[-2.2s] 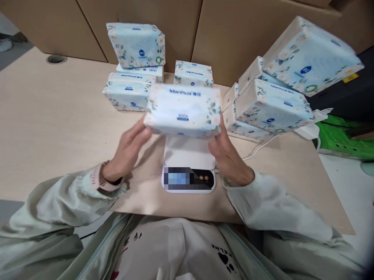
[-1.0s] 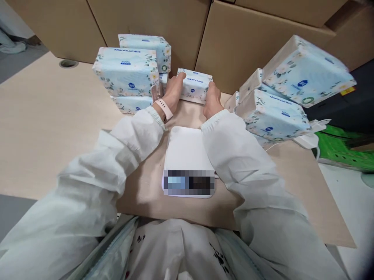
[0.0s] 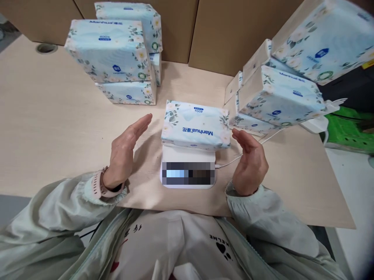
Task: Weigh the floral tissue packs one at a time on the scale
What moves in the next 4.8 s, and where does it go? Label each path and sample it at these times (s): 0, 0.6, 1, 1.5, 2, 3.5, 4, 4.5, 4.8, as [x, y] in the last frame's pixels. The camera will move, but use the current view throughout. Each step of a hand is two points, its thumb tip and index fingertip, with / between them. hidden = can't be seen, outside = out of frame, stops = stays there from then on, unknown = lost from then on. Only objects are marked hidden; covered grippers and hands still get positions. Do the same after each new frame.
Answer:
floral tissue pack: [196, 125] [196, 125] [196, 125] [196, 125] [194, 126] [196, 76] stops
floral tissue pack: [324, 40] [324, 40] [324, 40] [324, 40] [324, 40] outside [194, 131] stops
left hand: [134, 132]/[147, 117] [135, 131]/[151, 120] [135, 131]/[152, 120] [135, 131]/[153, 120] [162, 123]/[172, 101] unknown
right hand: [254, 147]/[238, 132] [254, 147]/[233, 136] [254, 146]/[234, 136] [256, 146]/[235, 136] [222, 141]/[224, 116] outside [211, 166]/[229, 130] [258, 149]/[241, 138] [259, 150]/[237, 145]

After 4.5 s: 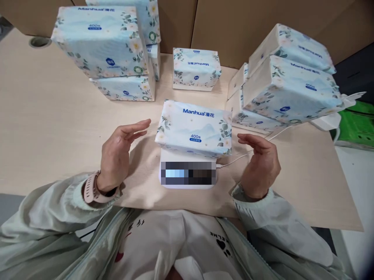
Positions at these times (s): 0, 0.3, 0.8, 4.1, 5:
floral tissue pack: [291, 90] [291, 90] [291, 90] [263, 92] [197, 125]
left hand: [123, 131]/[143, 127] [115, 129]/[143, 128] [113, 129]/[140, 128] [229, 77]/[239, 85] [115, 129]/[126, 144]
right hand: [263, 149]/[245, 137] [264, 150]/[240, 144] [270, 151]/[237, 153] [300, 139]/[304, 95] [266, 148]/[245, 140]

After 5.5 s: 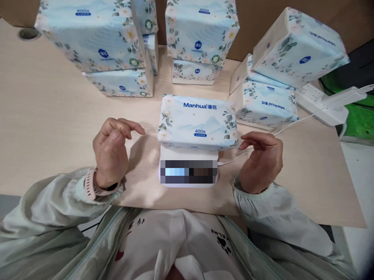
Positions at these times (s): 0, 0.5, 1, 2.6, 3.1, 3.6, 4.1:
floral tissue pack: [198, 122] [198, 122] [197, 120] [193, 73] stops
floral tissue pack: [268, 103] [268, 103] [268, 103] [265, 98] [199, 128] [199, 42] [199, 42]
left hand: [117, 126]/[124, 143] [128, 130]/[128, 141] [164, 153]/[166, 113] [220, 78]/[228, 96] [118, 135]/[154, 128] [127, 119]/[131, 137] [135, 122]/[131, 143]
right hand: [275, 146]/[246, 138] [272, 146]/[245, 138] [218, 152]/[230, 118] [337, 123]/[316, 98] [241, 147]/[233, 126] [265, 141]/[240, 143] [273, 146]/[237, 153]

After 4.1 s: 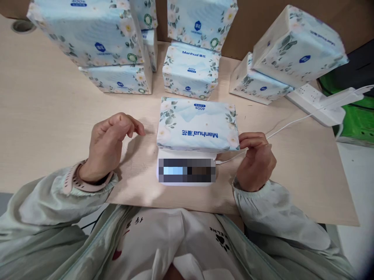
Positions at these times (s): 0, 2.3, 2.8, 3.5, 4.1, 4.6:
floral tissue pack: [300, 45] [301, 65] [198, 125] [198, 130] stops
right hand: [271, 145]/[236, 151] [324, 99]/[316, 80] [213, 171]/[223, 133] [270, 167]/[255, 141] [273, 165]/[250, 145] [269, 165]/[248, 147]

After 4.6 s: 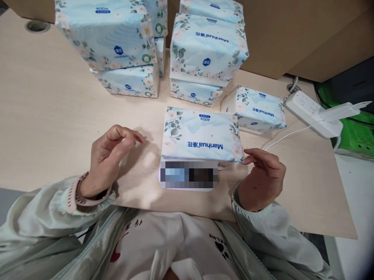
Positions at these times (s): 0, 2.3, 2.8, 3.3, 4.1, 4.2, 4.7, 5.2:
floral tissue pack: [254, 109] hidden [209, 138] [202, 129] stops

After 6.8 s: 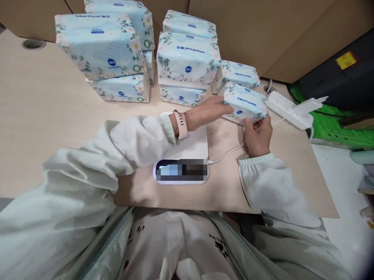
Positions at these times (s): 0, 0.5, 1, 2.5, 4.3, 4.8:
floral tissue pack: [183, 94] [183, 94] [183, 94] [183, 94] [184, 84] [183, 112]
floral tissue pack: [188, 58] [188, 58] [187, 111] [250, 53] stops
right hand: [242, 117]/[254, 107] [235, 75]/[228, 67] [224, 148]/[219, 115] [240, 147]/[220, 141] unknown

